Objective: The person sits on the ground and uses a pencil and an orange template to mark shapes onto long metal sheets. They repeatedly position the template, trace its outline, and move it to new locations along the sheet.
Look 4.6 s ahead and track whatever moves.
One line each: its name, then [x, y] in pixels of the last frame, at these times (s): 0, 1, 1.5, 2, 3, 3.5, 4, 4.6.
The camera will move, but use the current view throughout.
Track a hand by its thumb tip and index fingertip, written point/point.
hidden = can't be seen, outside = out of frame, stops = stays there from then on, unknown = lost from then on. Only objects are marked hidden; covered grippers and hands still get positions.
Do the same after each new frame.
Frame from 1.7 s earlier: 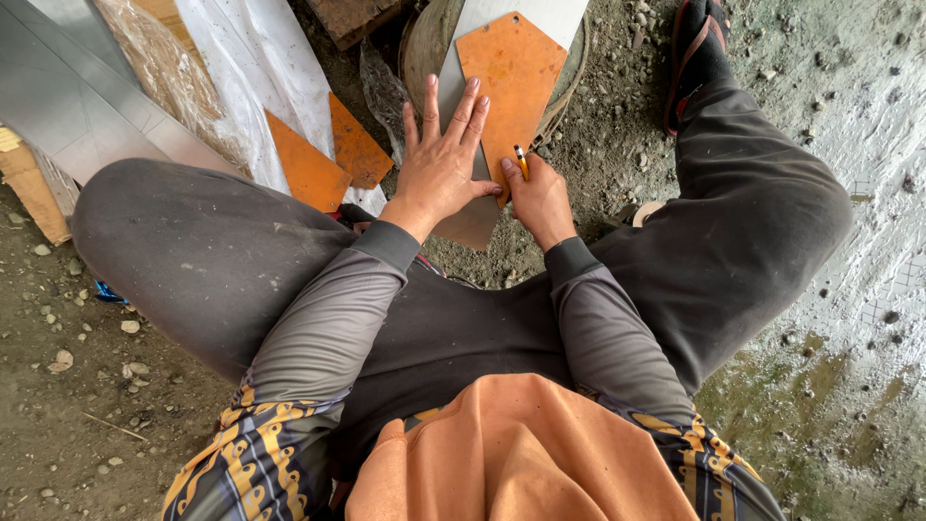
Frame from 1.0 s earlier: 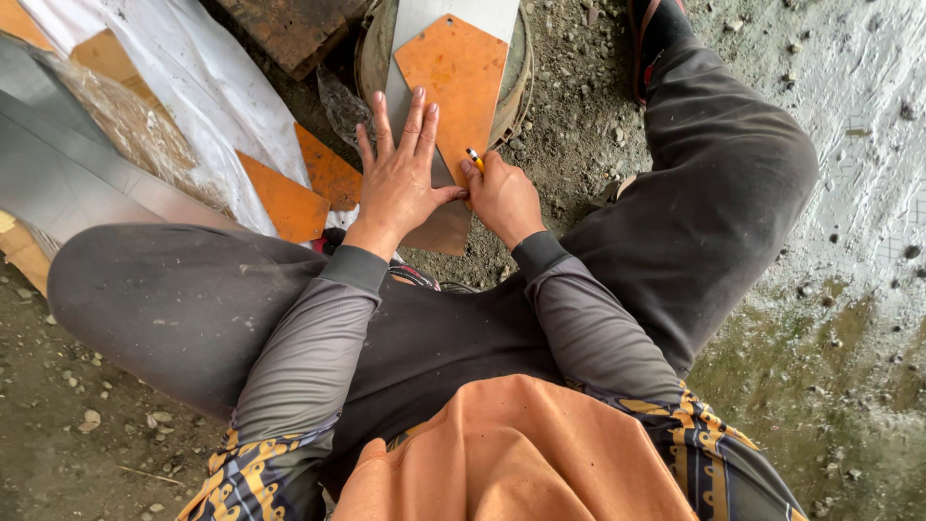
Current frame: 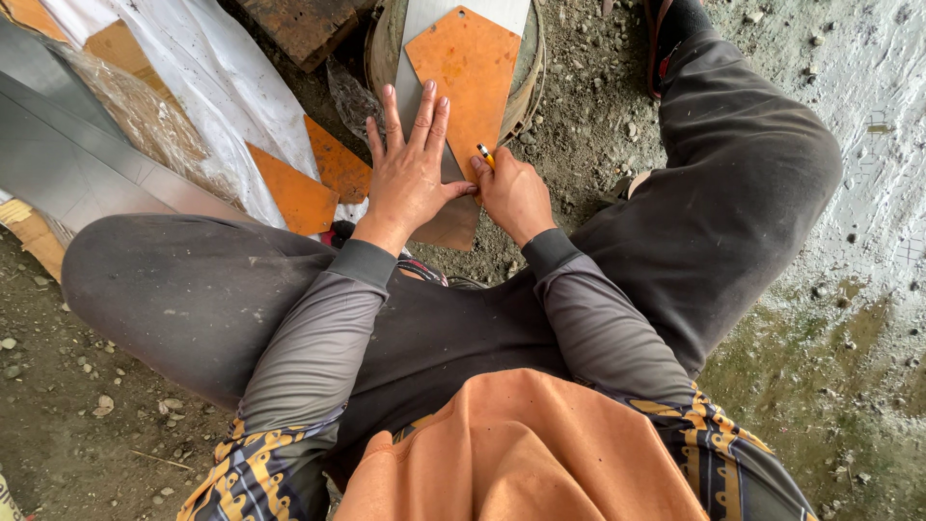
yellow pencil: [489, 159] [495, 156] [493, 154] [490, 158] outside outside outside outside
wide orange pentagon template: [464, 77] [465, 82] [463, 79] [463, 84] [461, 96] [467, 92] [465, 84] [462, 81]
left hand: [473, 195]/[444, 97] [472, 194]/[441, 98] [469, 189]/[439, 96] [466, 169]/[441, 105] [453, 130]/[452, 83] stops
right hand: [475, 159]/[495, 173] [474, 156]/[490, 170] [472, 155]/[486, 172] [471, 160]/[489, 171] outside outside outside outside

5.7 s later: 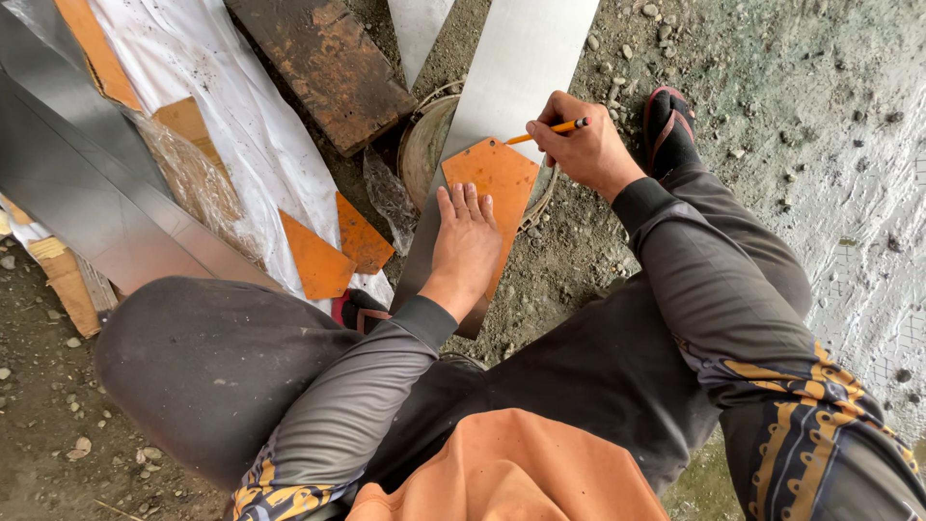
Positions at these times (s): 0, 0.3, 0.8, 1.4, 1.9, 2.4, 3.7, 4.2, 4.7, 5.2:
yellow pencil: [547, 132] [588, 163] [543, 242] [560, 198] [775, 149] [766, 128] [662, 124] [652, 94] [623, 95] [598, 97]
wide orange pentagon template: [495, 191] [495, 190] [508, 232] [527, 221] [735, 122] [726, 80] [567, 109] [539, 80] [506, 98] [490, 105]
long silver metal strip: [517, 80] [517, 80] [517, 80] [549, 111] [496, 145] [506, 97] [432, 135] [359, 120] stops
narrow orange kite-shaped template: [314, 262] [314, 262] [314, 262] [314, 262] [314, 262] [314, 262] [314, 262] [314, 262] [305, 248] [352, 224]
left hand: [481, 234]/[483, 192] [479, 237]/[484, 192] [501, 243]/[488, 214] [400, 177]/[394, 186] [336, 62]/[329, 64] outside [478, 263]/[472, 268] [400, 214]/[403, 227] [348, 234]/[302, 231] [341, 236]/[317, 236]
right hand: [530, 127]/[546, 136] [568, 164]/[588, 167] [525, 218]/[521, 228] [547, 197]/[550, 202] [754, 124]/[729, 111] [744, 101]/[721, 91] [641, 95]/[619, 84] [625, 68]/[604, 56] [597, 71]/[576, 66] [570, 72]/[550, 73]

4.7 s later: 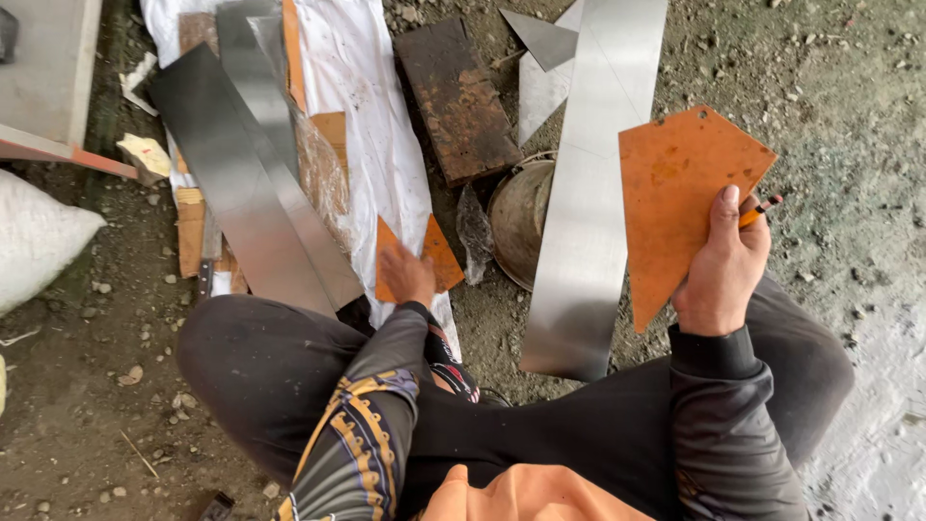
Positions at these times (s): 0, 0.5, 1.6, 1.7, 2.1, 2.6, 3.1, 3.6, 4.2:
yellow pencil: [751, 217] [729, 212] [584, 255] [623, 262] [622, 276] [590, 263] stops
wide orange pentagon template: [683, 192] [666, 196] [437, 240] stops
long silver metal strip: [596, 181] [596, 181] [596, 181] [596, 181] [608, 165] [620, 161] [607, 175] [605, 167] [593, 173]
narrow orange kite-shaped template: [391, 258] [433, 252] [536, 253] [572, 253] [586, 290] [565, 275] [565, 267] stops
left hand: [429, 258]/[392, 243] [419, 259]/[398, 252] [503, 262]/[502, 267] [525, 272]/[521, 273] [542, 297]/[534, 310] [535, 301]/[533, 302] [539, 301]/[541, 297] [539, 301]/[536, 293] [540, 304]/[536, 288]
right hand: [735, 194]/[716, 185] [713, 188]/[693, 184] [557, 246]/[555, 248] [592, 248]/[591, 251] [609, 275]/[622, 262] [577, 271]/[597, 255] stops

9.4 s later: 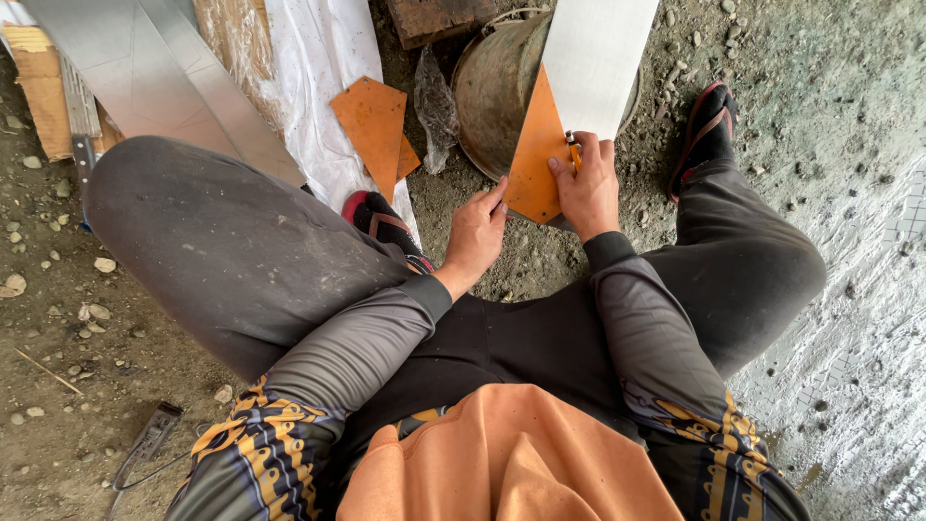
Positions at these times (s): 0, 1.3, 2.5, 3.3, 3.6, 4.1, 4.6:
left hand: [505, 206]/[505, 177] [506, 205]/[507, 177] [507, 204]/[508, 177] [505, 204]/[507, 176] [505, 205]/[505, 177] [530, 188]/[518, 122] [521, 154]/[534, 103]

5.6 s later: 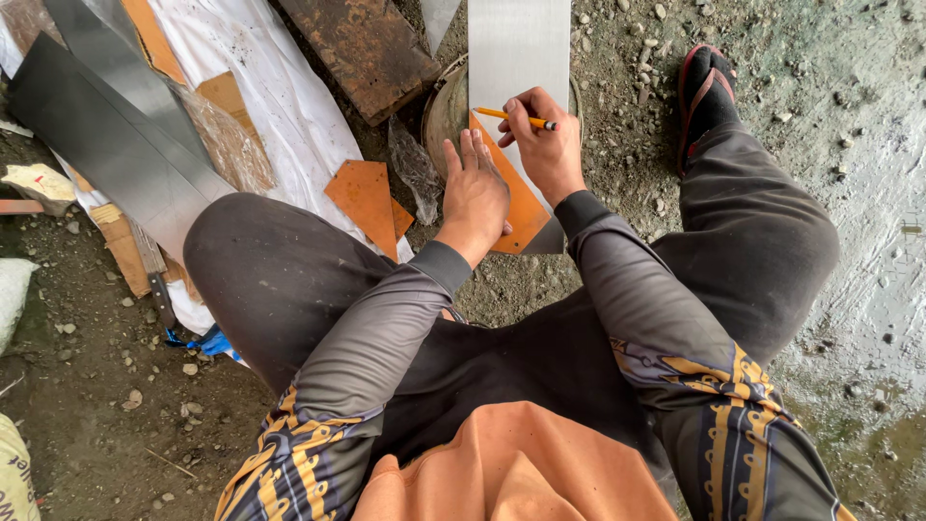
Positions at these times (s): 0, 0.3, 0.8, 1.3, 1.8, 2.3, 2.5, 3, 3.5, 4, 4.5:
yellow pencil: [514, 119] [513, 122] [580, 225] [587, 259] [575, 260] [542, 299] [541, 299] [538, 297] [505, 307] [533, 302] [531, 299]
narrow orange kite-shaped template: [514, 200] [515, 198] [524, 196] [526, 197] stops
left hand: [503, 231]/[482, 152] [502, 228]/[482, 156] [500, 217]/[485, 173] [499, 201]/[485, 182] [499, 201]/[487, 172] [503, 199]/[490, 173] [506, 196]/[492, 167] stops
right hand: [512, 101]/[510, 113] [508, 109]/[509, 118] [571, 212]/[579, 218] [578, 250]/[586, 250] [566, 253]/[575, 255] [535, 294]/[540, 293] [531, 294]/[537, 293] [528, 292]/[534, 291] [488, 292]/[494, 286] [523, 303]/[532, 292] [519, 298]/[529, 291]

